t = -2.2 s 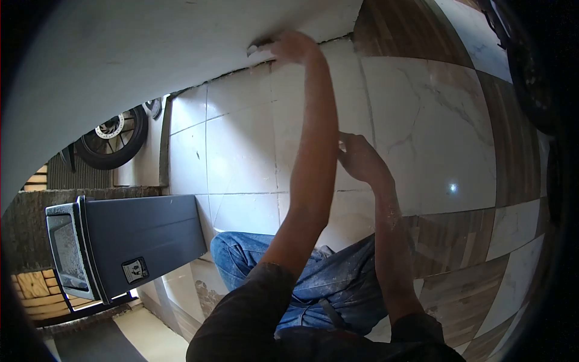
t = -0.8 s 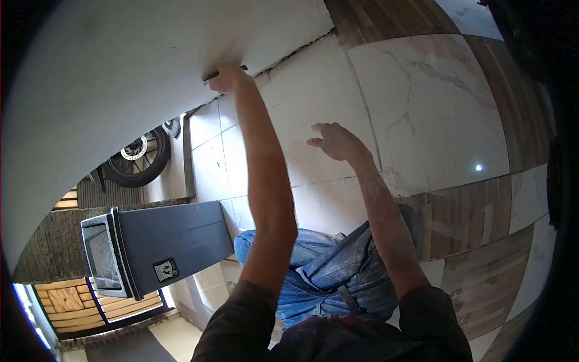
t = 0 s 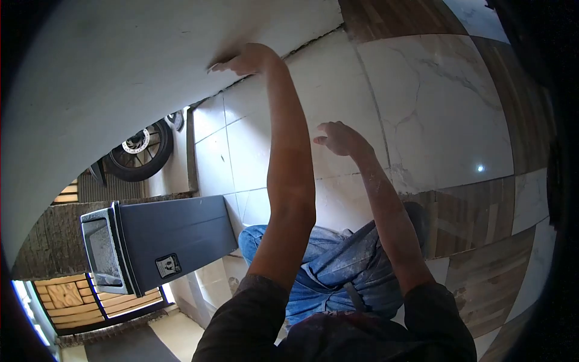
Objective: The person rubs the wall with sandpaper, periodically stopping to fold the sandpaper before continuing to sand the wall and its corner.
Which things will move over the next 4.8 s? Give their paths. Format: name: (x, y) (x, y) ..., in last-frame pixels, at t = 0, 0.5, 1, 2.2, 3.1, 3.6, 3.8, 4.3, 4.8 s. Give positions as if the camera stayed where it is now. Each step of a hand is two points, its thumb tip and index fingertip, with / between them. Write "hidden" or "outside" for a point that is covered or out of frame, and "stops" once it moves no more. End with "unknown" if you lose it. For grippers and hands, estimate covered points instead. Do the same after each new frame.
reddish-brown sandpaper: (217, 65) (248, 60) (225, 68) (190, 87) (298, 121) (307, 121) (294, 43) (256, 51) (262, 45)
left hand: (235, 50)/(216, 70) (251, 51)/(241, 61) (234, 56)/(219, 63) (191, 72)/(192, 74) (292, 125)/(282, 99) (272, 154)/(261, 140) (273, 171)/(270, 160) (271, 159)/(271, 149) (271, 158)/(273, 149)
right hand: (316, 141)/(323, 129) (315, 138)/(324, 132) (318, 133)/(325, 123) (317, 140)/(325, 129) (309, 98)/(309, 97) (308, 113)/(309, 116) (286, 37)/(294, 39) (248, 57)/(260, 50) (263, 51)/(274, 41)

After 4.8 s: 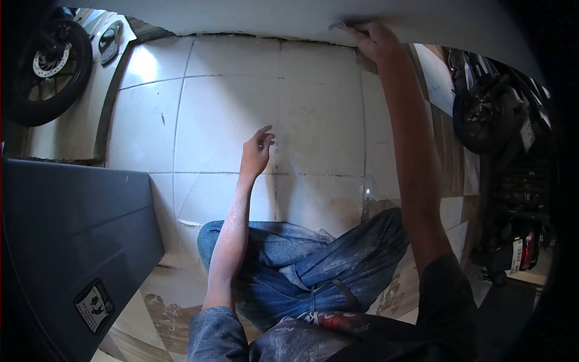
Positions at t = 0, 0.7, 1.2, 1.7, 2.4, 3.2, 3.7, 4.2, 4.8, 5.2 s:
reddish-brown sandpaper: (348, 27) (362, 49) (348, 25) (368, 30) (350, 25) (354, 34) (368, 30) (337, 27) (373, 40) (370, 42)
right hand: (351, 33)/(356, 33) (359, 26)/(352, 28) (346, 29)/(358, 32) (346, 31)/(355, 29) (351, 32)/(354, 26) (345, 38)/(350, 41) (355, 38)/(363, 36) (329, 35)/(332, 34) (361, 40)/(370, 30) (354, 38)/(365, 31)

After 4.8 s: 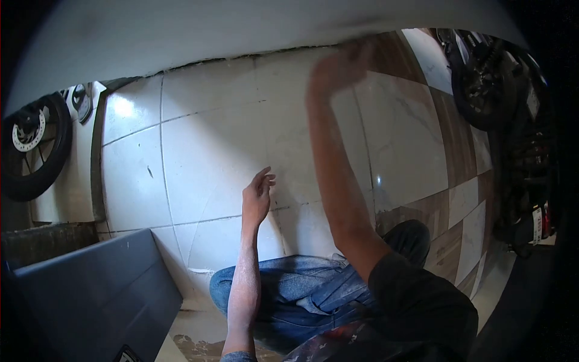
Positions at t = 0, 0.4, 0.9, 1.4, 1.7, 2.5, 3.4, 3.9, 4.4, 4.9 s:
reddish-brown sandpaper: (355, 41) (352, 43) (333, 30) (317, 39) (312, 38) (300, 34) (344, 222) (261, 62) (282, 13) (320, 36)
left hand: (268, 181)/(269, 170) (272, 180)/(271, 171) (271, 179)/(271, 169) (269, 181)/(269, 174) (271, 183)/(270, 174) (270, 182)/(270, 168) (332, 215)/(326, 203) (267, 54)/(266, 59) (326, 4)/outside (327, 26)/(299, 28)
right hand: (340, 44)/(348, 28) (331, 43)/(343, 31) (327, 39)/(349, 24) (311, 42)/(332, 33) (309, 44)/(327, 31) (292, 45)/(313, 31) (344, 210)/(335, 199) (368, 174)/(360, 162) (361, 191)/(351, 183) (353, 197)/(345, 192)

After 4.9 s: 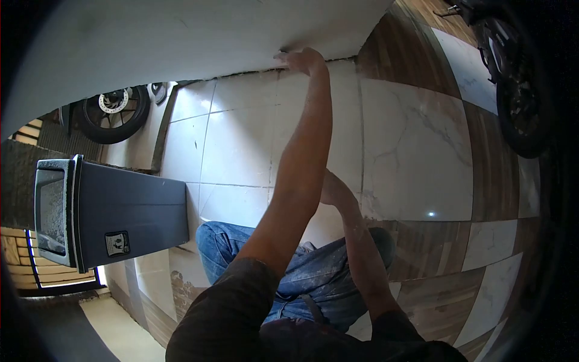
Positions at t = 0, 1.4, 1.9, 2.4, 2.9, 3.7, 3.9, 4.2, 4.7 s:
reddish-brown sandpaper: (286, 53) (271, 56) (252, 49) (278, 55) (268, 46) (264, 57) (235, 52) (231, 57) (240, 60)
left hand: (289, 45)/(269, 51) (283, 57)/(251, 59) (275, 48)/(239, 52) (294, 58)/(262, 58) (289, 44)/(256, 48) (272, 52)/(251, 56) (253, 52)/(223, 51) (247, 56)/(220, 51) (243, 59)/(230, 56)
right hand: (305, 180)/(302, 175) (309, 179)/(304, 168) (309, 181)/(305, 177) (304, 190)/(304, 173) (310, 193)/(310, 184) (302, 180)/(302, 171) (298, 182)/(299, 170) stops

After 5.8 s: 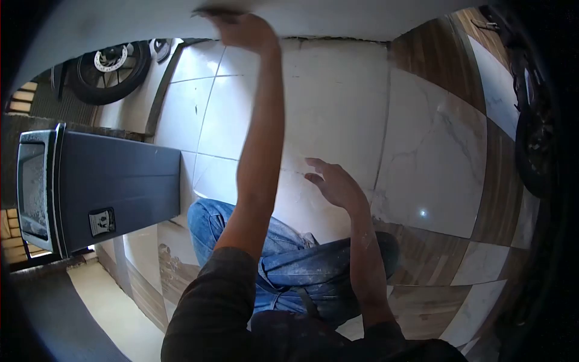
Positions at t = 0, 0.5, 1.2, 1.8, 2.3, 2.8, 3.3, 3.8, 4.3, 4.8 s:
reddish-brown sandpaper: (217, 13) (206, 27) (150, 36) (141, 48) (109, 45) (112, 42) (277, 26) (297, 14) (355, 140) (422, 53)
left hand: (233, 22)/(208, 12) (213, 34)/(190, 25) (158, 32)/(128, 32) (154, 44)/(129, 41) (119, 45)/(100, 47) (119, 39)/(99, 39) (289, 38)/(266, 25) (319, 29)/(284, 8) (352, 141)/(365, 114) (268, 139)/(270, 121)
right hand: (307, 177)/(310, 165) (302, 177)/(304, 164) (299, 180)/(303, 167) (297, 183)/(302, 170) (301, 186)/(306, 173) (305, 181)/(311, 170) (296, 182)/(299, 169) (299, 186)/(299, 180) (359, 134)/(359, 119) (425, 47)/(419, 49)

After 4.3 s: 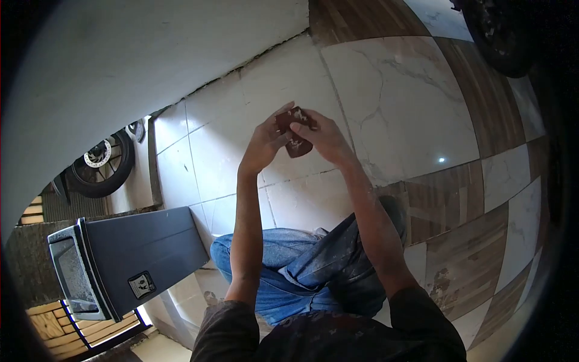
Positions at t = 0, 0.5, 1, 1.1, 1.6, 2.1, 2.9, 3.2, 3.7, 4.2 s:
reddish-brown sandpaper: (296, 131) (308, 26) (276, 25) (288, 20) (291, 19) (300, 16) (296, 13) (272, 22) (285, 18) (250, 28)
left hand: (291, 134)/(293, 106) (243, 165)/(238, 150) (246, 165)/(245, 152) (249, 167)/(248, 154) stops
right hand: (293, 125)/(295, 112) (305, 20)/(305, 25) (278, 16)/(289, 4) (282, 16)/(293, 5) (286, 11)/(287, 14) (296, 11)/(299, 11) (293, 6)/(299, 4) (273, 13)/outside (283, 19)/(288, 14) (247, 22)/(245, 9)

